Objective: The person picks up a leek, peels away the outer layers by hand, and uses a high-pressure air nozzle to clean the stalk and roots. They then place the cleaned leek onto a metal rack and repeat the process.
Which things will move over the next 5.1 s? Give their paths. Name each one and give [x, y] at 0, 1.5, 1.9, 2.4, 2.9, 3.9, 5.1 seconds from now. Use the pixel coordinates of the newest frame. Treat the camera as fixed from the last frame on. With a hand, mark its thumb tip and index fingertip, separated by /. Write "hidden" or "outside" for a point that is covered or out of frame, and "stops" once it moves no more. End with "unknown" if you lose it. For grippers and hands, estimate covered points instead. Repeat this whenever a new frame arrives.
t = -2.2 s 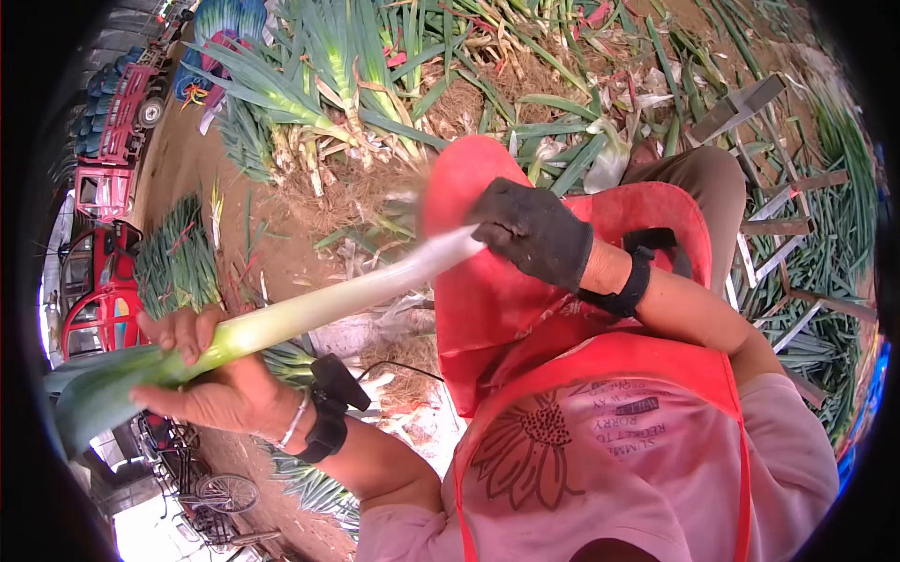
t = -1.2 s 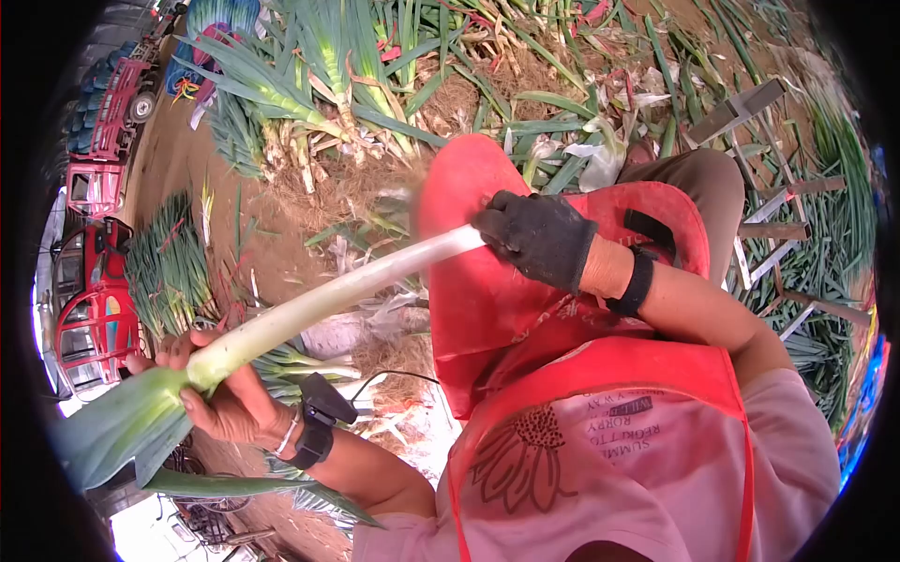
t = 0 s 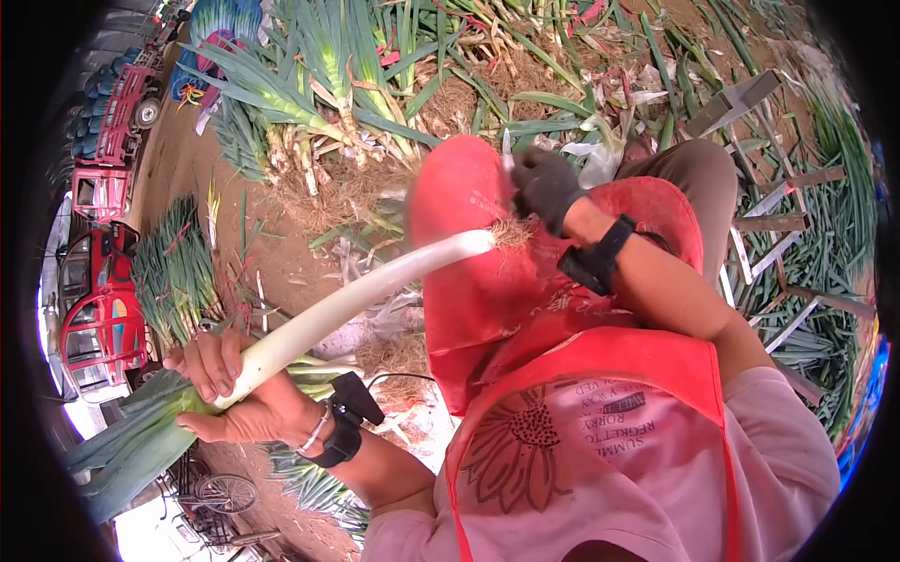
long slender leek: [281, 347] [220, 143] outside hidden [800, 230] stops
thick leek with bushy roots: [339, 84] [339, 84] [339, 84] [339, 84] [339, 84] [378, 84] [432, 17]
left hand: [185, 422]/[175, 361] [92, 198]/[96, 164] unknown
right hand: [501, 181]/[502, 170] [566, 130]/[546, 77] unknown

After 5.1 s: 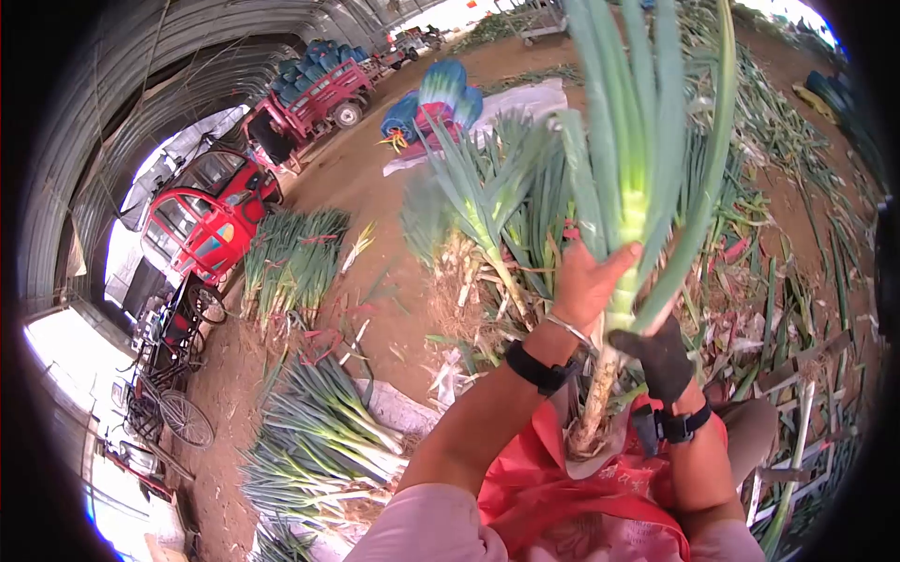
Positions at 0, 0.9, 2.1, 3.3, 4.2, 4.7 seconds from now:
thick leek with bushy roots: [626, 274] [605, 310] [534, 247] [431, 200] [403, 209] [363, 196]
left hand: [638, 250]/[631, 224] [576, 267]/[607, 265] [511, 197]/[517, 199] [386, 161]/[400, 168] [352, 161]/[369, 168] [295, 159]/[313, 163]
right hand: [620, 336]/[621, 304] [612, 363]/[602, 329] [645, 411]/[651, 371] [690, 346]/[706, 297] [662, 483]/[656, 481] [597, 329]/[611, 266]

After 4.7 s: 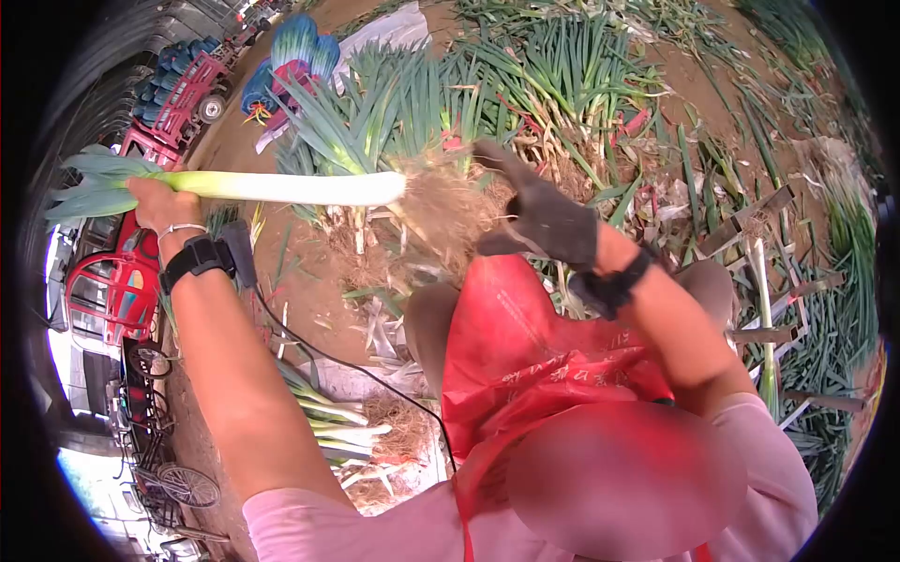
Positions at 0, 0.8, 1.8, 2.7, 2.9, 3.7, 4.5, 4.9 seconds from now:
thick leek with bushy roots: [218, 184] [247, 165] [338, 156] [192, 172] [227, 119] [826, 344] hidden hidden
leek with a long drooping leaf: [356, 177] [356, 177] [356, 177] [356, 177] hidden hidden [377, 191] [398, 181]
left hand: [133, 181]/[152, 176] [157, 176]/[153, 161] [273, 106]/[199, 88] [114, 161]/[98, 157] [133, 52]/[103, 51] [604, 125]/[618, 86] [383, 199]/[381, 202] [410, 196]/[414, 194]
right hand: [487, 235]/[482, 158] [505, 244]/[492, 205] [411, 266]/[431, 243] [593, 366]/[585, 335] [677, 244]/[686, 156] [814, 374]/[822, 369] [685, 135]/[682, 126] [454, 204]/[461, 180]

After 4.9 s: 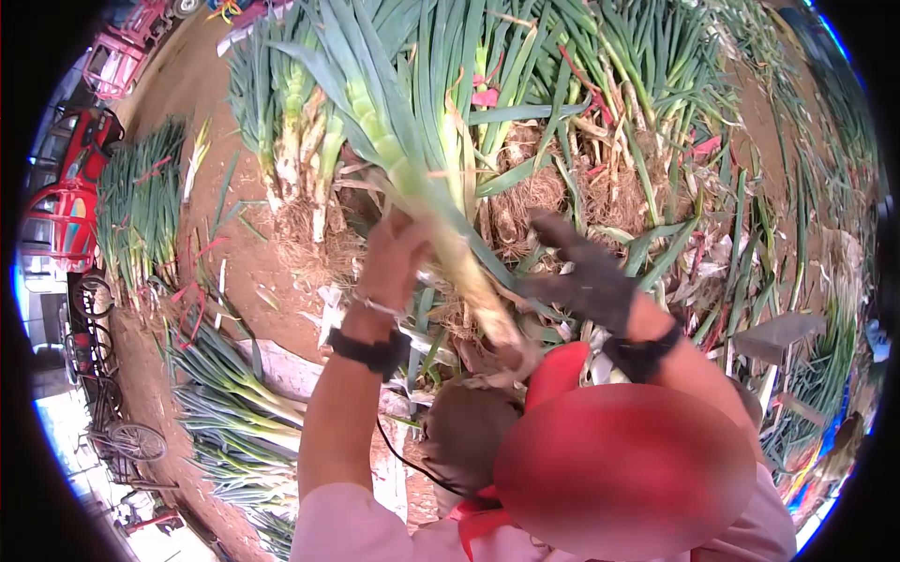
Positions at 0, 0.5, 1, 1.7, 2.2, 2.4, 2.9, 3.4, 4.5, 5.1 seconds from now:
leek with a long drooping leaf: [412, 190] [554, 404] outside outside hidden hidden hidden hidden hidden hidden
left hand: [430, 220]/[434, 210] [294, 299]/[372, 216] unknown
right hand: [523, 284]/[534, 221] [589, 530]/[616, 451] outside outside/[685, 546] outside outside/[612, 552] [672, 513]/[699, 478] outside unknown

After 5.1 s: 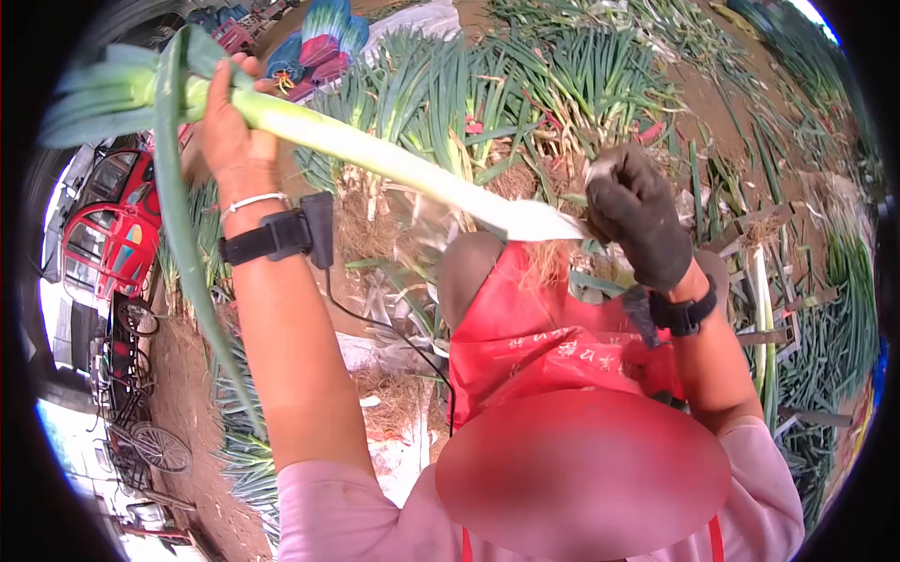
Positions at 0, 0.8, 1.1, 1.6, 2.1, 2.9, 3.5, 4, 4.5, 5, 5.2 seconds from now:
leek with a long drooping leaf: [288, 121] [272, 128] [293, 107] [303, 148] [255, 172] hidden hidden [789, 352] [787, 344] stops
left hand: [228, 63]/[236, 59] [193, 83]/[215, 56] [230, 63]/[241, 58] [220, 118]/[233, 114] [192, 171]/[207, 160] [844, 154]/[833, 142] [719, 178]/[707, 163] [616, 167]/[605, 158] [402, 178]/[399, 181] [458, 210]/[462, 206] [420, 242]/[422, 241]
right hand: [578, 202]/[580, 182] [567, 210]/[558, 184] [420, 154]/[421, 134] [647, 180]/[644, 163] [683, 207]/[681, 195] unknown

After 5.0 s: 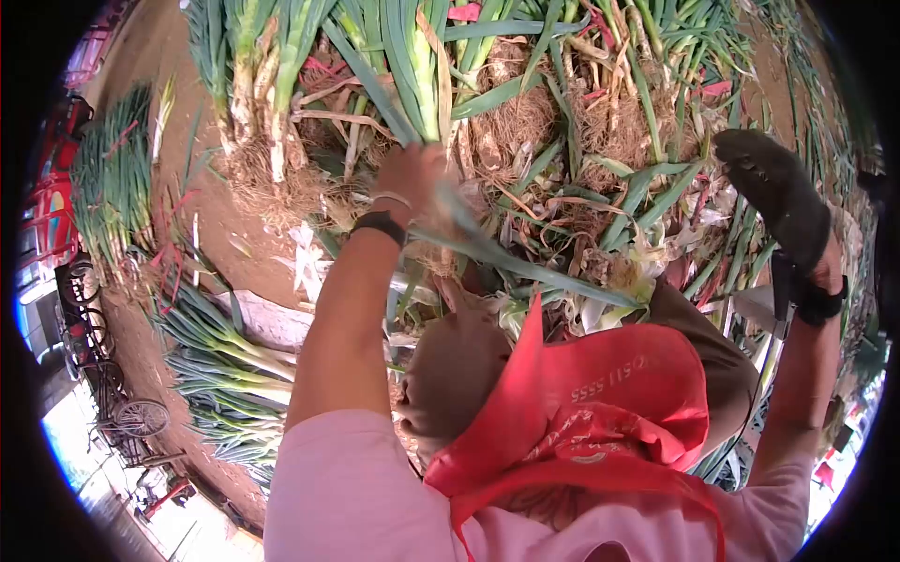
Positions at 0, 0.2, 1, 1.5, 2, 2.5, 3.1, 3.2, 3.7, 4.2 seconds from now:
leek with broad fanned leaves: [422, 112] [422, 112] [458, 145] [540, 189] outside hidden hidden hidden hidden hidden
left hand: [425, 175]/[433, 165] [361, 222]/[363, 212] [495, 222]/[487, 212] [610, 231]/[599, 104] unknown
right hand: [752, 182]/[739, 148] [709, 163]/[690, 146] [471, 151]/[487, 136] [654, 357]/[619, 291] [681, 475]/[755, 422] unknown

